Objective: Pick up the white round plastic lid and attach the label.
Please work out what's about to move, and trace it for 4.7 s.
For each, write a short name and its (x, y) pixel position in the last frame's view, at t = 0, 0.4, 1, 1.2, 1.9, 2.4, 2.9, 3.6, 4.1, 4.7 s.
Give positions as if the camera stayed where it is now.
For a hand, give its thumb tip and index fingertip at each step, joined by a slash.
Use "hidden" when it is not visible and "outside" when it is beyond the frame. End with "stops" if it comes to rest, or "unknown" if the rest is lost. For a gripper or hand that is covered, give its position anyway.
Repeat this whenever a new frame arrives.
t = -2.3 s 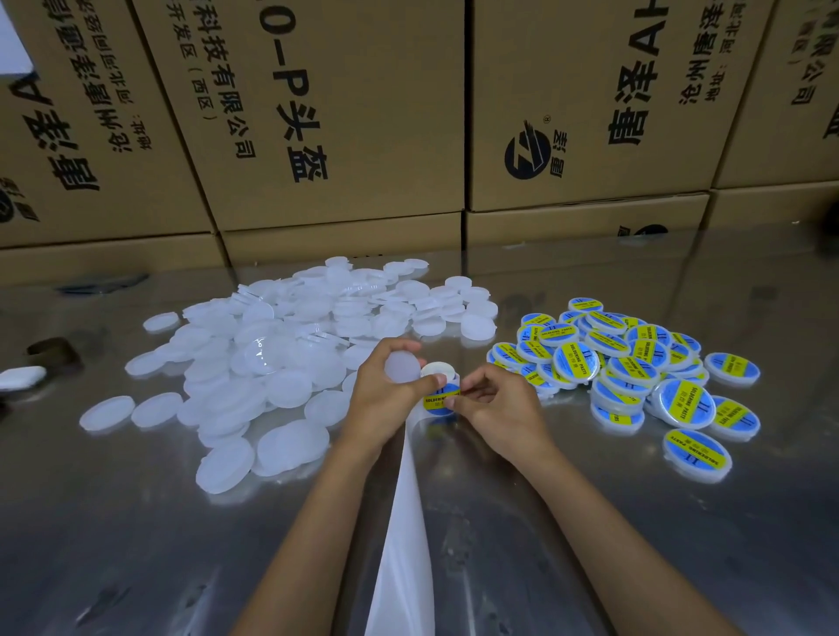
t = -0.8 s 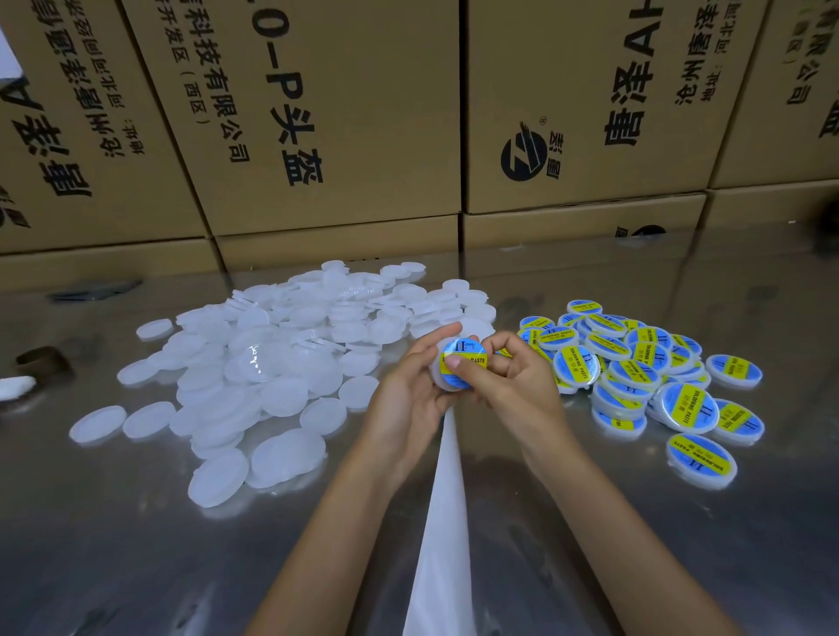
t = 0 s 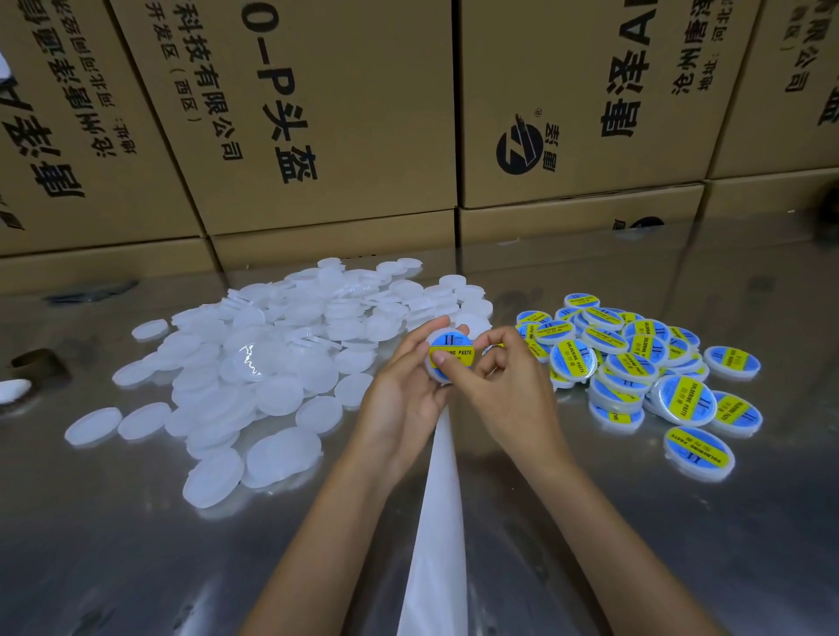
white round plastic lid: (448, 355) (450, 357) (444, 362) (444, 368) (437, 375) (456, 361) (446, 363) (559, 341) stops
white round plastic lid: (354, 389) (354, 389) (354, 389) (354, 389) (354, 389) (354, 389) (354, 389) (361, 390) (365, 390) (404, 351)
blue and yellow round label: (450, 354) (450, 357) (446, 362) (444, 368) (437, 375) (456, 361) (446, 363) (559, 340) stops
left hand: (429, 345)/(447, 324) (432, 341)/(456, 324) (433, 348)/(424, 347) (432, 346)/(424, 357) (429, 347)/(427, 349) (459, 376)/(454, 332) (423, 354)/(433, 338) (349, 375)/(369, 354) (370, 391)/(359, 383) (435, 366)/(415, 322)
right hand: (437, 355)/(479, 349) (465, 339)/(490, 388) (437, 362)/(473, 394) (448, 355)/(476, 396) (437, 365)/(471, 404) (475, 342)/(474, 397) (452, 360)/(447, 393) (558, 354)/(549, 356) (525, 365)/(514, 364) (442, 360)/(438, 364)

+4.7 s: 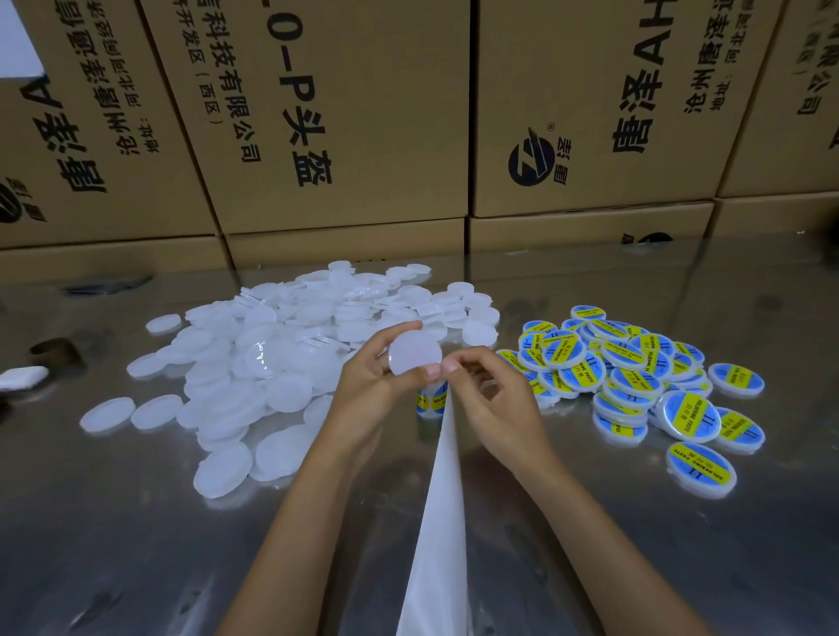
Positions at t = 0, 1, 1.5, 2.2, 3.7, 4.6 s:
white round plastic lid: (414, 354) (384, 362) (395, 370) (395, 369) (457, 363) (462, 369)
blue and yellow round label: hidden hidden (428, 407) (468, 414) (458, 363) (460, 369)
left hand: (443, 370)/(424, 327) (423, 366)/(395, 334) (431, 380)/(404, 340) (431, 382)/(405, 342) (424, 331)/(469, 331) (455, 369)/(453, 342)
right hand: (449, 365)/(446, 369) (424, 408)/(431, 382) (435, 407)/(443, 395) (462, 399)/(479, 409) (445, 361)/(467, 370) (485, 344)/(487, 382)

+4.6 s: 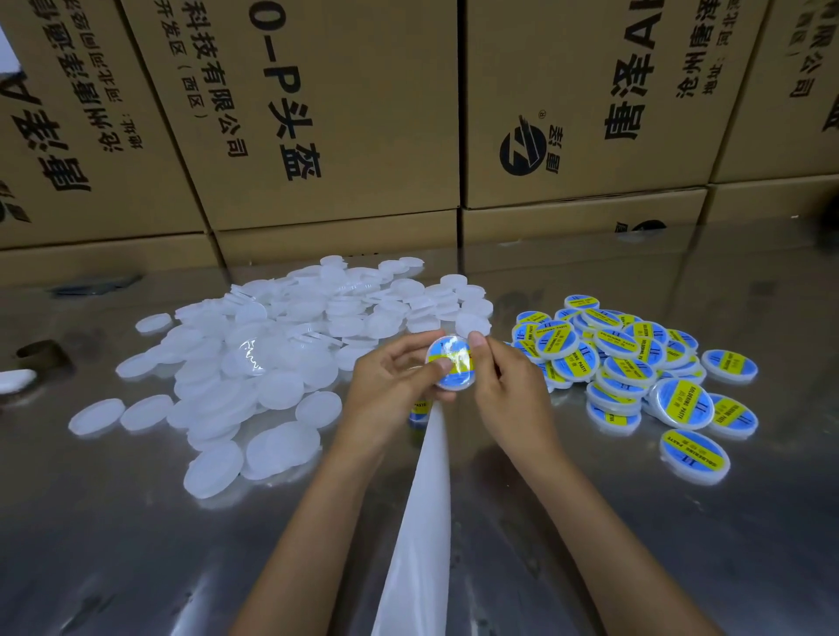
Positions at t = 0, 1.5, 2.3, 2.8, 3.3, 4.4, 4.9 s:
white round plastic lid: (451, 362) (431, 371) (426, 373) (439, 369) hidden (497, 335) (497, 335)
white round plastic lid: (319, 408) (319, 408) (319, 408) (319, 408) (319, 408) (368, 373) (365, 361)
label roll with backing strip: (419, 408) (419, 408) (419, 408) (419, 408) (419, 408) (419, 408) (406, 394)
blue and yellow round label: (451, 362) (431, 371) (426, 373) (439, 369) hidden (497, 332) (497, 332)
left hand: (445, 362)/(444, 335) (422, 348)/(423, 351) (420, 350)/(421, 344) (419, 346)/(426, 333) (308, 369)/(327, 350) (351, 353)/(371, 357) (396, 364)/(380, 347)
right hand: (476, 336)/(478, 374) (419, 378)/(462, 394) (423, 370)/(462, 397) (445, 347)/(479, 394) (555, 346)/(533, 355) (435, 398)/(426, 359) (417, 412)/(425, 389)

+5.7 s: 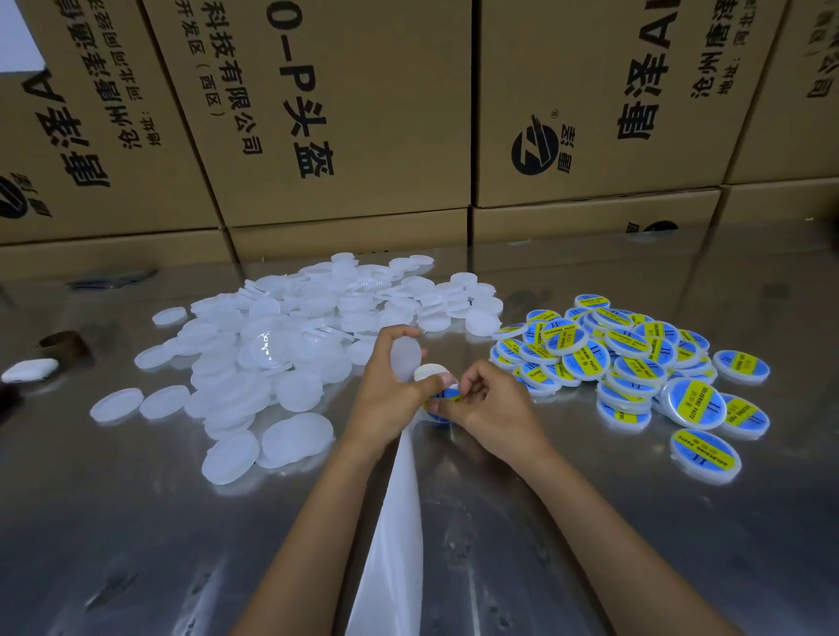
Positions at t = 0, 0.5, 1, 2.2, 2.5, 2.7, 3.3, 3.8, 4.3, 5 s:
white round plastic lid: (405, 358) (402, 357) (415, 336) (448, 345) (459, 351) (467, 354) (465, 355) (441, 364) (514, 332) (547, 331)
blue and yellow round label: (443, 401) (465, 434) (458, 350) (450, 346) (460, 352) (467, 355) (465, 355) (441, 365) (514, 332) (547, 330)
left hand: (450, 376)/(421, 335) (449, 372)/(420, 332) (403, 321)/(424, 306) (434, 326)/(457, 309) (455, 338)/(473, 314) (468, 360)/(464, 327) (464, 356)/(464, 326) (437, 336)/(435, 344) (446, 362)/(447, 314) (341, 364)/(349, 333)
right hand: (427, 406)/(464, 396) (459, 441)/(474, 430) (450, 350)/(480, 354) (444, 349)/(493, 350) (467, 333)/(500, 382) (486, 329)/(498, 381) (484, 334)/(496, 387) (439, 357)/(483, 393) (523, 333)/(504, 366) (526, 364)/(507, 365)

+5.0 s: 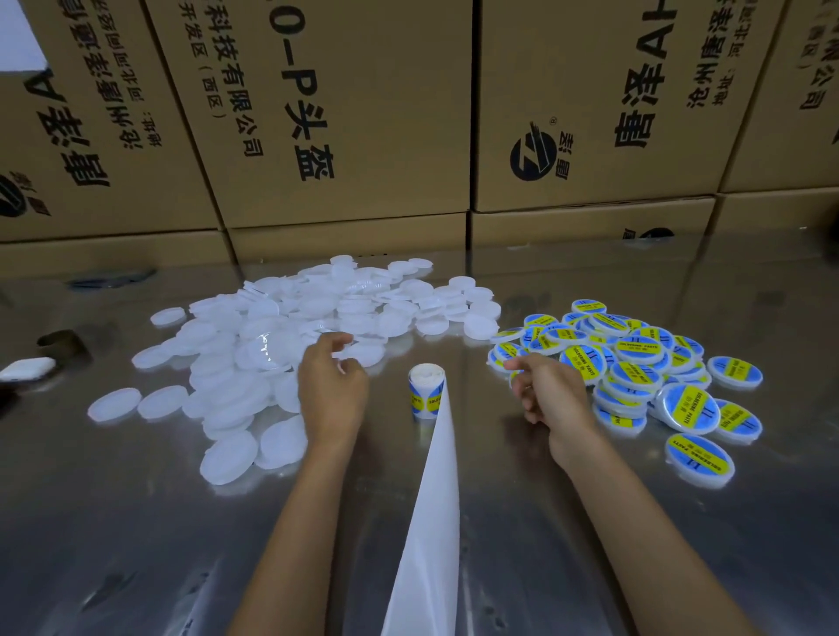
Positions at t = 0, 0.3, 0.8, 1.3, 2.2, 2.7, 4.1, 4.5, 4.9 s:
white round plastic lid: hidden hidden hidden (478, 333) (391, 359) (397, 363) (407, 342) (448, 350) (454, 354)
blue and yellow round label: hidden hidden hidden hidden hidden (435, 401) (450, 356) stops
left hand: (339, 366)/(348, 335) (362, 359)/(351, 334) (362, 339)/(362, 342) (471, 337)/(464, 290) (434, 369)/(404, 333) (440, 369)/(407, 335) (368, 306)/(413, 314) (412, 312)/(460, 323) (432, 315)/(469, 325)
right hand: (522, 368)/(504, 368) (498, 371)/(479, 379) (499, 372)/(482, 379) (484, 336)/(469, 353) (442, 400)/(437, 375) (426, 402)/(453, 395) (452, 354)/(467, 362) stops

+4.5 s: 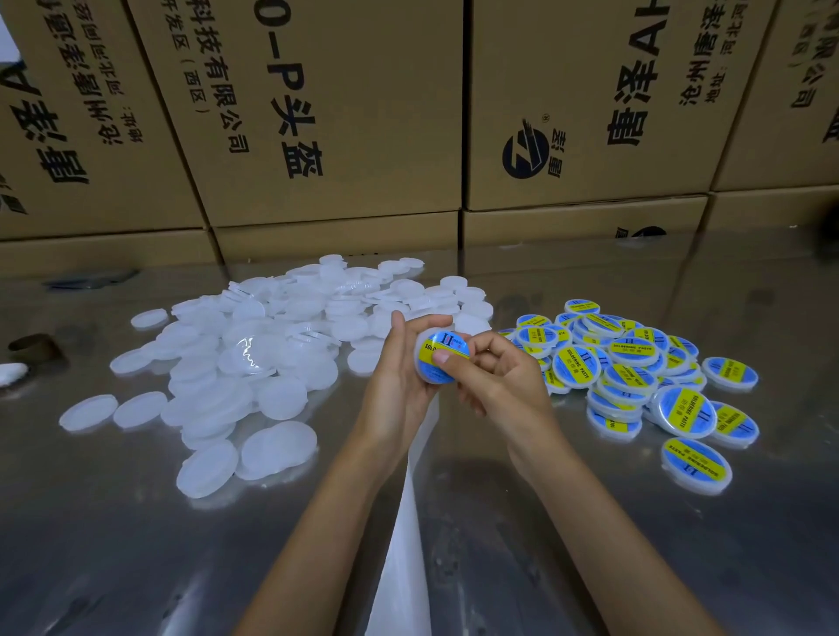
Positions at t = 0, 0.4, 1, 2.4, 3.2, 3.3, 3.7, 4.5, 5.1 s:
blue and yellow round label: (444, 357) (447, 358) (447, 353) (430, 367) (435, 354) (440, 358) (453, 359) hidden hidden
left hand: (400, 315)/(451, 326) (421, 318)/(460, 328) (415, 320)/(458, 321) (423, 335)/(409, 354) (442, 355)/(433, 322) (429, 340)/(434, 325) (438, 360)/(449, 322) (335, 373)/(342, 351) (367, 355)/(350, 343)
right hand: (436, 352)/(460, 362) (436, 356)/(461, 368) (444, 341)/(480, 391) (420, 369)/(453, 396) (449, 347)/(461, 396) (426, 364)/(463, 400) (460, 349)/(466, 402) (558, 348)/(533, 352) (518, 354)/(498, 365)

